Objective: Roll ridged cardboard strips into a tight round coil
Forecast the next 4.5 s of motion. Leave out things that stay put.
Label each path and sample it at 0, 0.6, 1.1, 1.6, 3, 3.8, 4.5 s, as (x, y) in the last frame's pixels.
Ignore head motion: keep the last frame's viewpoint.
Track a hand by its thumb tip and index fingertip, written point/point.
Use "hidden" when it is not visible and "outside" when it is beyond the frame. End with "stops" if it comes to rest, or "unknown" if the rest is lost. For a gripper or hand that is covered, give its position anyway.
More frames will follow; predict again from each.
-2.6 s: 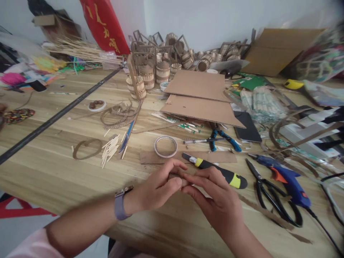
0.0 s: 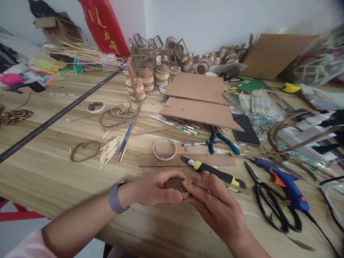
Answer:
ridged cardboard strip coil: (176, 186) (175, 180) (174, 180) (174, 187) (154, 156) (164, 182) (165, 179)
white double-sided tape roll: (164, 149) (164, 149) (164, 149) (164, 149) (164, 149) (173, 157) (171, 155)
left hand: (187, 197)/(188, 189) (190, 194)/(185, 178) (190, 196)/(186, 179) (188, 207)/(187, 188) (159, 169)/(167, 155) (161, 194)/(174, 183) (163, 189)/(173, 175)
right hand: (189, 190)/(181, 184) (192, 190)/(180, 181) (189, 190)/(178, 181) (193, 197)/(179, 187) (183, 165)/(174, 157) (186, 162)/(195, 139) (199, 156)/(206, 140)

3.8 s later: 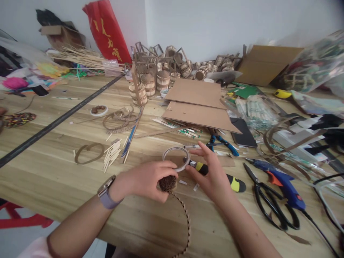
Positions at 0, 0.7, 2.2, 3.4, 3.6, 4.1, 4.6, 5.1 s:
ridged cardboard strip coil: (168, 183) (168, 180) (173, 183) (179, 173) (180, 174) (180, 176) stops
white double-sided tape roll: (176, 158) (174, 156) (178, 160) (171, 149) stops
small white tape piece: hidden hidden (192, 163) (188, 172) (188, 172) (188, 171) (187, 171) (185, 173)
left hand: (166, 194)/(177, 183) (167, 190)/(176, 176) (172, 194)/(182, 181) (188, 186)/(186, 166) (189, 187)/(187, 167) (187, 190)/(187, 171) (186, 188)/(187, 170) (182, 187)/(184, 168)
right hand: (188, 164)/(197, 141) (201, 158)/(207, 142) (197, 158)/(209, 153) (191, 172)/(193, 160) (190, 172)/(193, 161) (188, 172)/(195, 160) (188, 173)/(198, 155) (185, 175)/(195, 155)

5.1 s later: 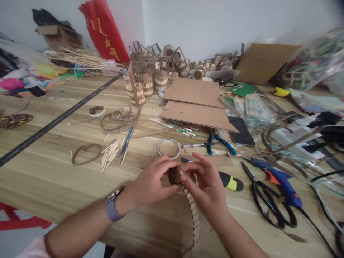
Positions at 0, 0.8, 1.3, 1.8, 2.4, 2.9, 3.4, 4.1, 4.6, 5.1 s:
small white tape piece: (182, 173) (181, 174) (179, 170) (179, 169) (179, 170) hidden hidden hidden (191, 164) hidden
left hand: (179, 186)/(181, 168) (179, 183)/(183, 170) (178, 178)/(182, 166) (177, 178)/(181, 165) (178, 179)/(182, 166) (178, 180)/(183, 165) (175, 176)/(180, 164) (176, 180)/(182, 168) (178, 189)/(186, 163) (174, 183)/(180, 160)
right hand: (182, 175)/(192, 155) (184, 177)/(188, 153) (184, 172)/(188, 160) (184, 173)/(187, 162) (184, 173)/(186, 163) (185, 173)/(184, 163) (185, 174)/(186, 161) (186, 175)/(187, 168) (198, 166)/(198, 161) (208, 159)/(202, 156)

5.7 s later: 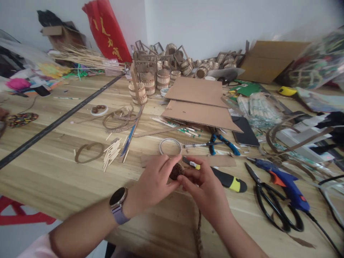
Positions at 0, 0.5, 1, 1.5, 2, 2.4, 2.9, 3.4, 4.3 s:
ridged cardboard strip coil: (176, 172) (175, 169) (172, 165) (168, 161) (170, 163) (176, 170) (180, 177) stops
left hand: (178, 176)/(181, 156) (178, 167)/(179, 166) (177, 163)/(176, 165) (174, 158)/(173, 160) (175, 161)/(173, 164) (180, 167)/(177, 171) (182, 174)/(181, 178) (184, 182)/(182, 183) (185, 179)/(181, 182)
right hand: (179, 174)/(185, 160) (179, 175)/(181, 162) (180, 173)/(179, 165) (192, 165)/(189, 158) (190, 170)/(195, 157) (192, 168)/(200, 159) (190, 171)/(199, 163) (186, 173)/(186, 166) (196, 169)/(206, 160)

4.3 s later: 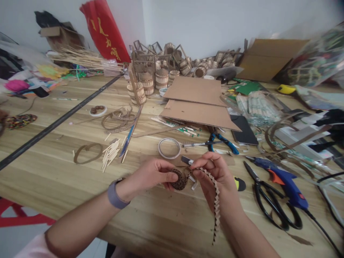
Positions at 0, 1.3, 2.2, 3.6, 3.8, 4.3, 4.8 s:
ridged cardboard strip coil: (178, 179) (177, 180) (170, 178) (170, 176) (170, 176) (170, 177) (177, 174)
left hand: (183, 179)/(180, 181) (182, 178)/(178, 178) (181, 169)/(175, 181) (184, 189)/(183, 186) (183, 187)/(178, 185) (181, 184)/(176, 181) (178, 170)/(176, 173)
right hand: (194, 169)/(204, 159) (184, 171)/(188, 158) (183, 181)/(191, 167) (182, 175)/(185, 162) (181, 173)/(183, 162) (180, 180)/(180, 163) (185, 173)/(196, 162)

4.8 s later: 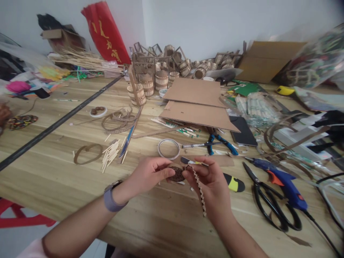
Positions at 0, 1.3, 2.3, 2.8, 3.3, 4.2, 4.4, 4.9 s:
left hand: (177, 171)/(175, 174) (179, 175)/(179, 172) (178, 172)/(180, 167) (176, 175)/(171, 184) (181, 171)/(180, 170) (179, 171)/(178, 177) (176, 168)/(177, 159) (179, 181)/(181, 157)
right hand: (184, 173)/(195, 163) (185, 168)/(187, 170) (185, 170)/(187, 173) (182, 173)/(184, 178) (186, 168)/(187, 172) (183, 170)/(186, 174) (186, 168)/(187, 172) (177, 175)/(183, 182)

